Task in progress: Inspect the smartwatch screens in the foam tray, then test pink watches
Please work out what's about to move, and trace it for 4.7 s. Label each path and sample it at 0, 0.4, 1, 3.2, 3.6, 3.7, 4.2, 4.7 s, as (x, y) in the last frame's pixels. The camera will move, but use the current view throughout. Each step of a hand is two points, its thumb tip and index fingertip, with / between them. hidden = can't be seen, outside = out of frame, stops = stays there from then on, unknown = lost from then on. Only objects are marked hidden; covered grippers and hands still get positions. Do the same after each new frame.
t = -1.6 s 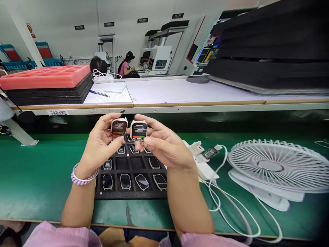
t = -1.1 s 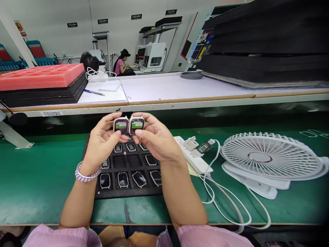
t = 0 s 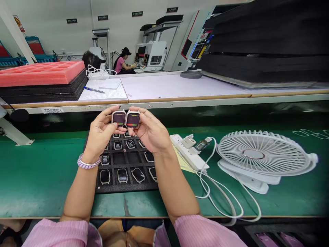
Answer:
square smartwatch with pale case: (119, 118) (114, 97) (113, 91) hidden (91, 118) (106, 121) (114, 125) (116, 128)
square smartwatch with pale case: (133, 119) (131, 98) (132, 91) hidden (164, 112) (136, 117) (129, 122) (129, 124)
left hand: (118, 123)/(119, 106) (124, 107)/(115, 82) (126, 99)/(112, 77) unknown
right hand: (137, 112)/(129, 109) (137, 86)/(127, 86) (129, 101)/(127, 79) unknown

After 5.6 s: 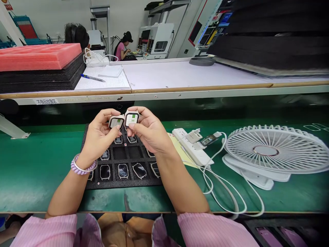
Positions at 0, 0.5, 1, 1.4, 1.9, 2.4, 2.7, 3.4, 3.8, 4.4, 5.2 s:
square smartwatch with pale case: (116, 123) (117, 125) (118, 123) (116, 122) (116, 119) (116, 121) (117, 121) (116, 121) (117, 122) (124, 135) (120, 154)
square smartwatch with pale case: (132, 119) (133, 122) (134, 121) (133, 120) (132, 119) (132, 121) (135, 120) (135, 119) (136, 120) (142, 134) (136, 152)
left hand: (124, 126)/(118, 115) (126, 124)/(119, 120) (129, 130)/(119, 118) (119, 117)/(116, 115) (124, 124)/(117, 111) (114, 114)/(117, 109) (113, 115)/(116, 111) (114, 115)/(117, 111) (117, 116)/(118, 113) (127, 145)/(125, 130) (89, 171)/(81, 172)
right hand: (127, 124)/(128, 111) (130, 117)/(129, 115) (125, 127)/(131, 113) (132, 114)/(129, 112) (127, 124)/(127, 110) (125, 127)/(128, 112) (128, 120)/(130, 111) (129, 128)/(131, 111) (130, 118)/(132, 112) (142, 146)/(138, 124) (149, 149)/(151, 147)

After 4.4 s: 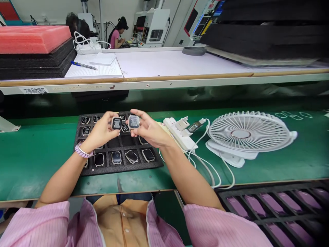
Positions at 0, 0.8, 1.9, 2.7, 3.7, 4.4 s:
square smartwatch with pale case: (117, 123) (114, 143) stops
square smartwatch with pale case: (134, 122) (129, 141) stops
square smartwatch with pale case: (84, 162) (84, 161) (88, 113) (90, 101) stops
square smartwatch with pale case: (143, 140) (144, 139) (126, 117) (110, 105) (111, 107) (113, 108)
left hand: (120, 133)/(118, 119) (84, 160)/(76, 162) (108, 116)/(104, 104) (105, 110)/(101, 100) stops
right hand: (134, 133)/(130, 113) (141, 137)/(143, 136) (124, 116)/(122, 112) (115, 109)/(108, 100) (118, 109)/(109, 100) (119, 110)/(109, 100)

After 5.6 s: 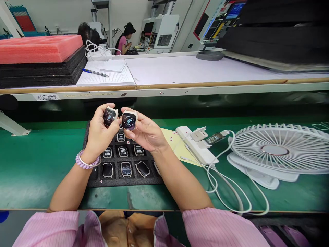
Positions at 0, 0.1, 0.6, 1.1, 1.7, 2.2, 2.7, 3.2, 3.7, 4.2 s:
square smartwatch with pale case: (110, 117) (110, 117) (109, 117) (115, 114) (118, 116) (118, 116) (118, 117) (121, 118) stops
square smartwatch with pale case: (129, 120) (129, 120) (128, 121) (135, 114) (133, 115) (133, 115) (132, 116) (135, 115) stops
left hand: (121, 119)/(114, 107) (121, 119)/(115, 107) (118, 119)/(114, 107) (117, 114)/(114, 101) (120, 120)/(118, 109) (122, 120)/(118, 109) (124, 121)/(119, 109) (122, 116)/(121, 108) stops
right hand: (134, 122)/(122, 110) (136, 122)/(122, 110) (133, 124)/(121, 111) (137, 111)/(132, 105) (132, 119)/(129, 107) (131, 121)/(129, 107) (131, 123)/(129, 107) (130, 120)/(132, 107) (133, 115)/(133, 108) (133, 117)/(133, 108)

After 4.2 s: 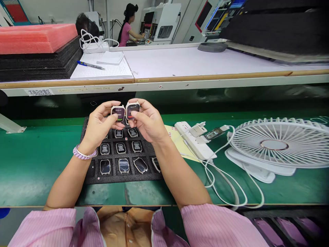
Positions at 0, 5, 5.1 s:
square smartwatch with pale case: (118, 113) hidden (106, 125)
square smartwatch with pale case: (133, 110) hidden (171, 125)

